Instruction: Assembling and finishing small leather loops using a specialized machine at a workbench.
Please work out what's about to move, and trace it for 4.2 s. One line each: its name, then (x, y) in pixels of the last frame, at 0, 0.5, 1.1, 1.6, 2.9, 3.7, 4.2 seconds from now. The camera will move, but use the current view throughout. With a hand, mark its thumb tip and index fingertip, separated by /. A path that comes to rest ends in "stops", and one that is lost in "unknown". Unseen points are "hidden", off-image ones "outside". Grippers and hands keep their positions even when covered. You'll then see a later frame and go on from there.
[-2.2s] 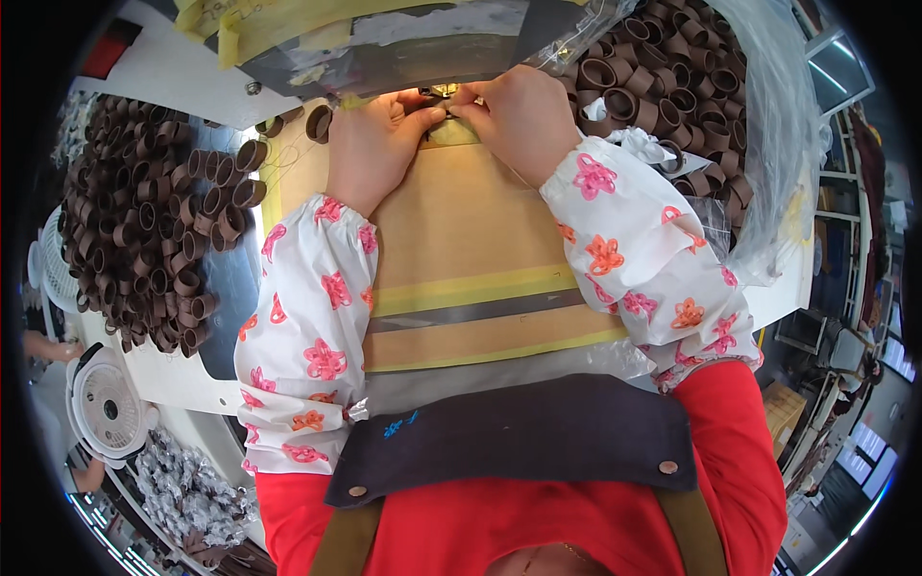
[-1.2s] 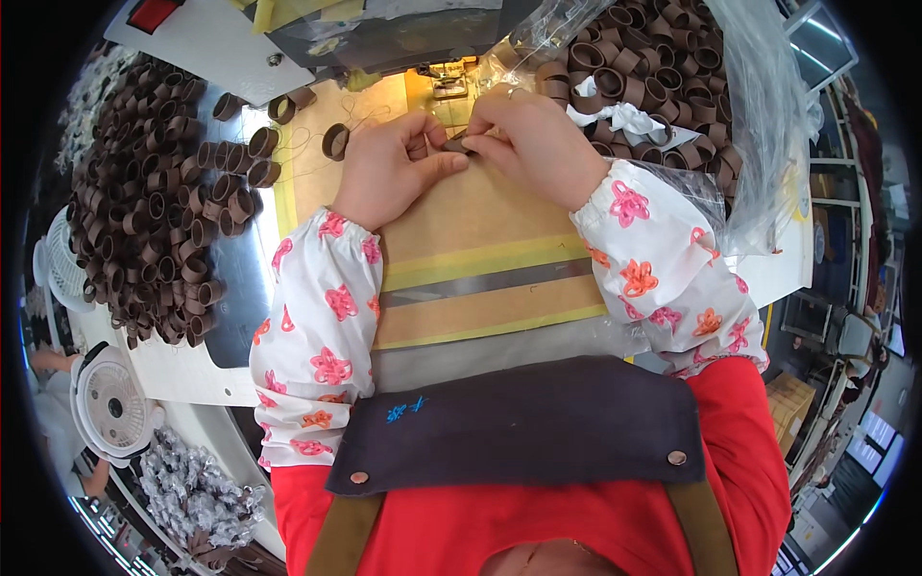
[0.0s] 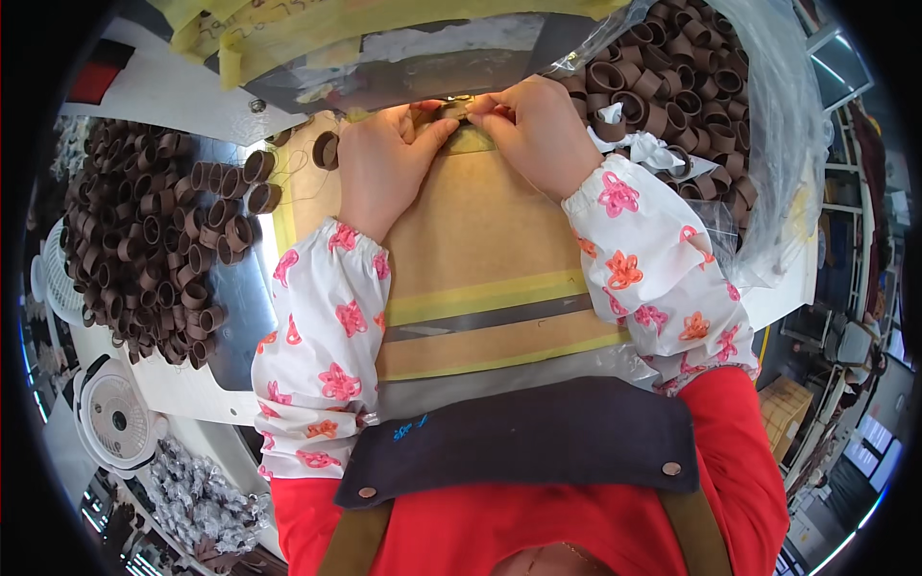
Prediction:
brown leather loop: (457, 115) (455, 116) (450, 119) (463, 119) (330, 147) stops
brown leather loop: hidden hidden hidden hidden (673, 74) (459, 126) (454, 115)
left hand: (449, 123)/(427, 119) (443, 116)/(420, 126) (441, 118)/(421, 113) (449, 118)/(424, 111) (422, 113)/(422, 107) (450, 144)/(439, 120) (447, 124)/(430, 111)
right hand: (482, 118)/(488, 113) (473, 112)/(480, 106) (469, 112)/(475, 101) (474, 112)/(481, 105) (673, 75)/(677, 66) (484, 137)/(486, 114) (475, 117)/(478, 111)

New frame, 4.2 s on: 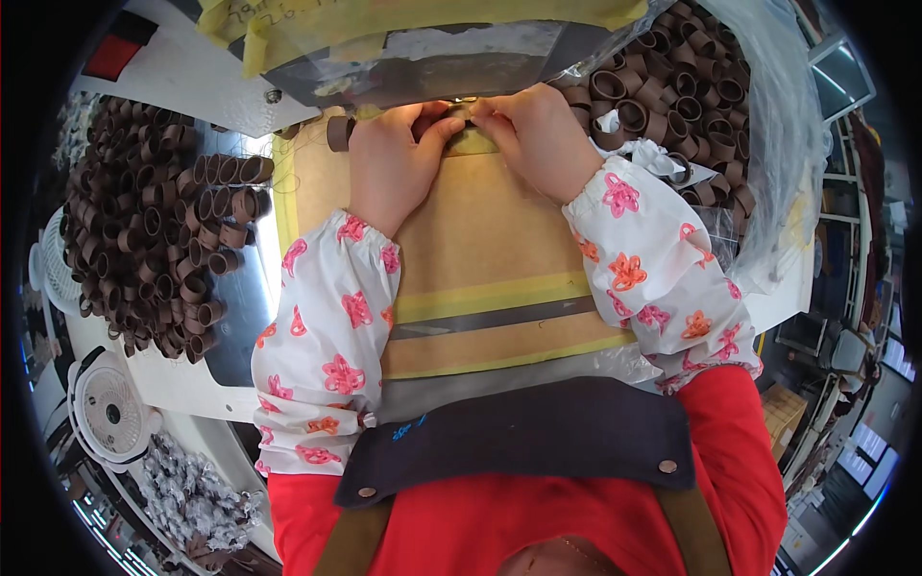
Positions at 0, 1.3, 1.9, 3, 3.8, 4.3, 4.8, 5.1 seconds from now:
brown leather loop: (340, 132) (340, 132) (340, 132) (367, 129) hidden hidden hidden (360, 137)
brown leather loop: (460, 117) (457, 115) (461, 172) (464, 135) (462, 116) (457, 116) (460, 112) (434, 138)
left hand: (453, 126)/(436, 112) (450, 117)/(431, 110) (460, 186)/(437, 173) (457, 141)/(442, 126) (453, 119)/(433, 121) (443, 117)/(425, 110) (452, 121)/(427, 117) (400, 149)/(383, 157)
right hand: (481, 119)/(484, 113) (475, 114)/(487, 108) (476, 170)/(484, 154) (482, 134)/(478, 120) (475, 114)/(484, 107) (473, 113)/(482, 107) (479, 115)/(485, 108) (466, 137)/(480, 123)

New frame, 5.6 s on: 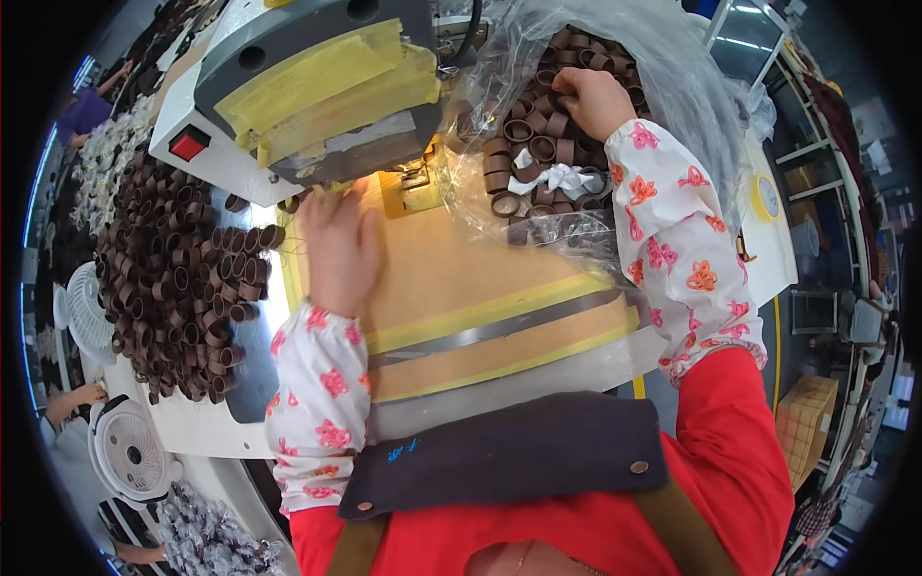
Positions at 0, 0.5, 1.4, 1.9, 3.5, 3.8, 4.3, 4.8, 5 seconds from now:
brown leather loop: (357, 205) (322, 210) (322, 210) (322, 210) (322, 210) (322, 210) (322, 210) (322, 210) (343, 201)
brown leather loop: (562, 95) (435, 197) (422, 199) (420, 193) (411, 185) (410, 183) (414, 199) stops
left hand: (363, 213)/(358, 192) (399, 194)/(389, 184) (416, 207)/(409, 202) (417, 203)/(405, 192) (406, 187)/(392, 185) (407, 187)/(392, 184) (410, 204)/(394, 196) (404, 210)/(403, 208) (413, 191)/(420, 190)
right hand: (566, 95)/(556, 84) (433, 209)/(422, 182) (425, 215)/(420, 188) (436, 197)/(435, 186) (419, 181)/(428, 174) (419, 182)/(427, 174) (426, 199)/(433, 187) (424, 212)/(418, 201) (433, 250)/(422, 245)

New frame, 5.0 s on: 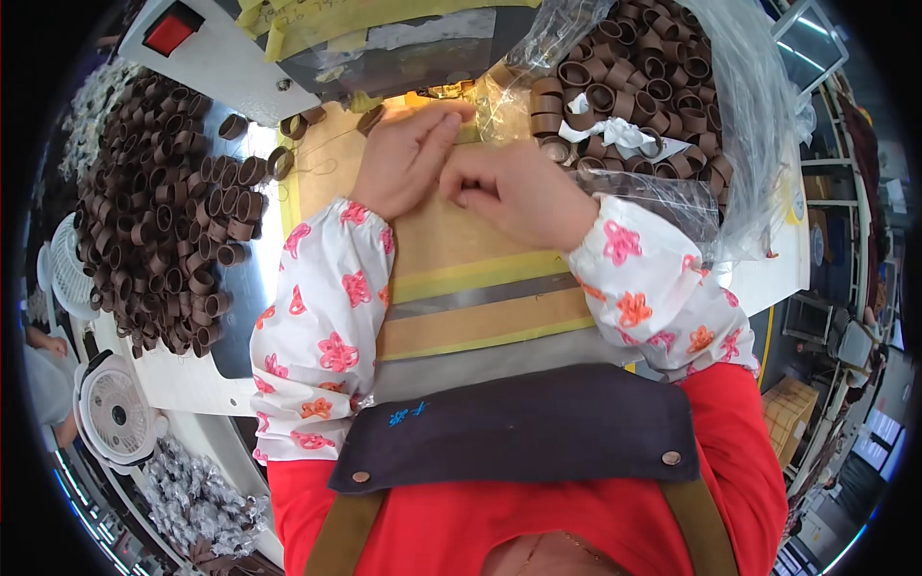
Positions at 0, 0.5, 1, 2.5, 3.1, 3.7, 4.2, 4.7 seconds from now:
brown leather loop: (451, 135) (447, 126) (450, 108) (450, 106) (347, 163) (337, 124) stops
brown leather loop: hidden hidden hidden hidden (596, 65) (466, 122) (451, 119) (449, 114)
left hand: (451, 120)/(457, 121) (442, 143)/(433, 129) (443, 115)/(429, 113) (438, 117)/(417, 120) (327, 161)/(321, 158) (432, 122)/(421, 105) (448, 126)/(430, 116) (444, 117)/(423, 112)
right hand: (466, 190)/(454, 182) (469, 135)/(466, 125) (466, 111)/(471, 105) (459, 115)/(465, 109) (600, 61)/(603, 51) (470, 136)/(464, 113) (470, 122)/(467, 108) (468, 112)/(473, 108)

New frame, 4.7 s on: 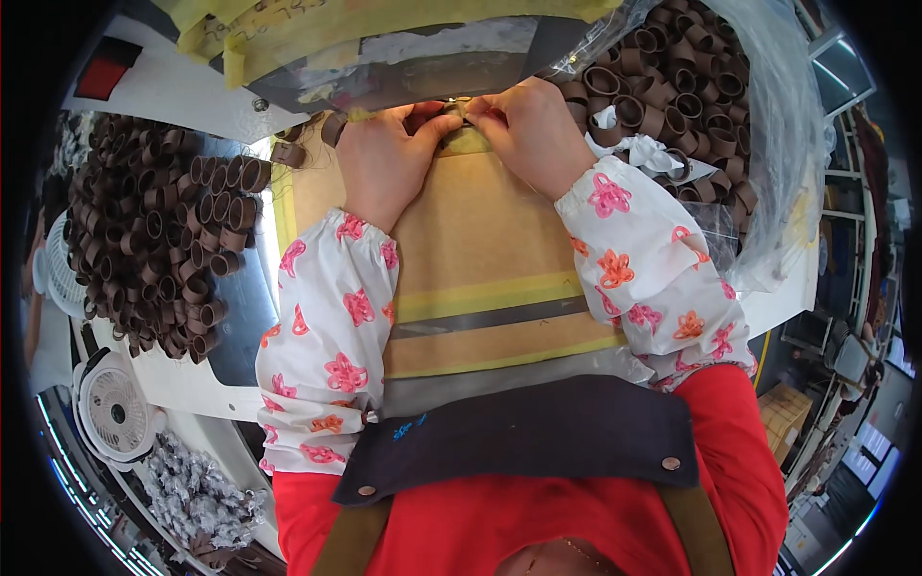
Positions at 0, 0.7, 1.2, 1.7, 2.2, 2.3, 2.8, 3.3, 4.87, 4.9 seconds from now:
brown leather loop: (334, 130) (334, 130) (334, 130) (334, 130) (385, 129) (375, 130) (359, 128) hidden (351, 125) (358, 125)
brown leather loop: (458, 115) (454, 112) (461, 106) (450, 160) (454, 144) (455, 140) (459, 123) (455, 115) stops
left hand: (452, 118)/(429, 110) (448, 117)/(427, 108) (457, 116)/(430, 107) (450, 175)/(429, 167) (454, 138)/(455, 145) (441, 147)/(433, 154) (454, 138)/(440, 124) (449, 117)/(434, 112) (445, 121)/(422, 130) (443, 129)/(420, 139)
right hand: (479, 114)/(485, 110) (471, 111)/(477, 103) (477, 112)/(484, 104) (464, 158)/(475, 146) (467, 210)/(456, 210) (465, 210)/(453, 204) (478, 133)/(474, 119) (476, 112)/(480, 106) (471, 112)/(481, 101) (481, 106)/(490, 95)

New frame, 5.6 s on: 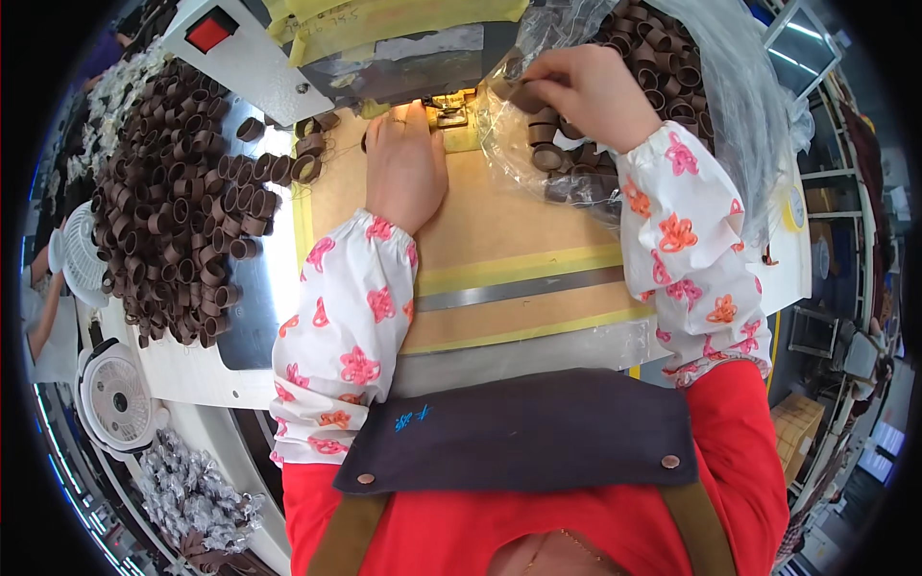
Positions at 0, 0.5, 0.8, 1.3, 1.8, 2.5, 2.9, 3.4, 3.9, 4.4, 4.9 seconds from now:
brown leather loop: (367, 141) hidden hidden hidden (381, 129) hidden hidden hidden (384, 139) (404, 122) (374, 129)
brown leather loop: (527, 98) (474, 139) (472, 140) (453, 140) (458, 129) (459, 121) (455, 123) (458, 122) (455, 168) (454, 151) (453, 134)
left hand: (434, 136)/(419, 108) (441, 128)/(427, 124) (444, 142)/(448, 128) (447, 146)/(447, 133) (457, 136)/(441, 131) (455, 125)/(438, 122) (454, 124)/(434, 123) (456, 124)/(438, 121) (453, 174)/(430, 169) (450, 136)/(454, 138) (445, 145)/(439, 133)
right hand: (536, 86)/(532, 74) (480, 126)/(484, 123) (480, 130)/(484, 131) (461, 152)/(464, 130) (476, 134)/(477, 130) (475, 115)/(479, 113) (474, 119)/(477, 111) (473, 120)/(480, 115) (470, 156)/(475, 150) (455, 190)/(447, 186) (472, 141)/(471, 134)

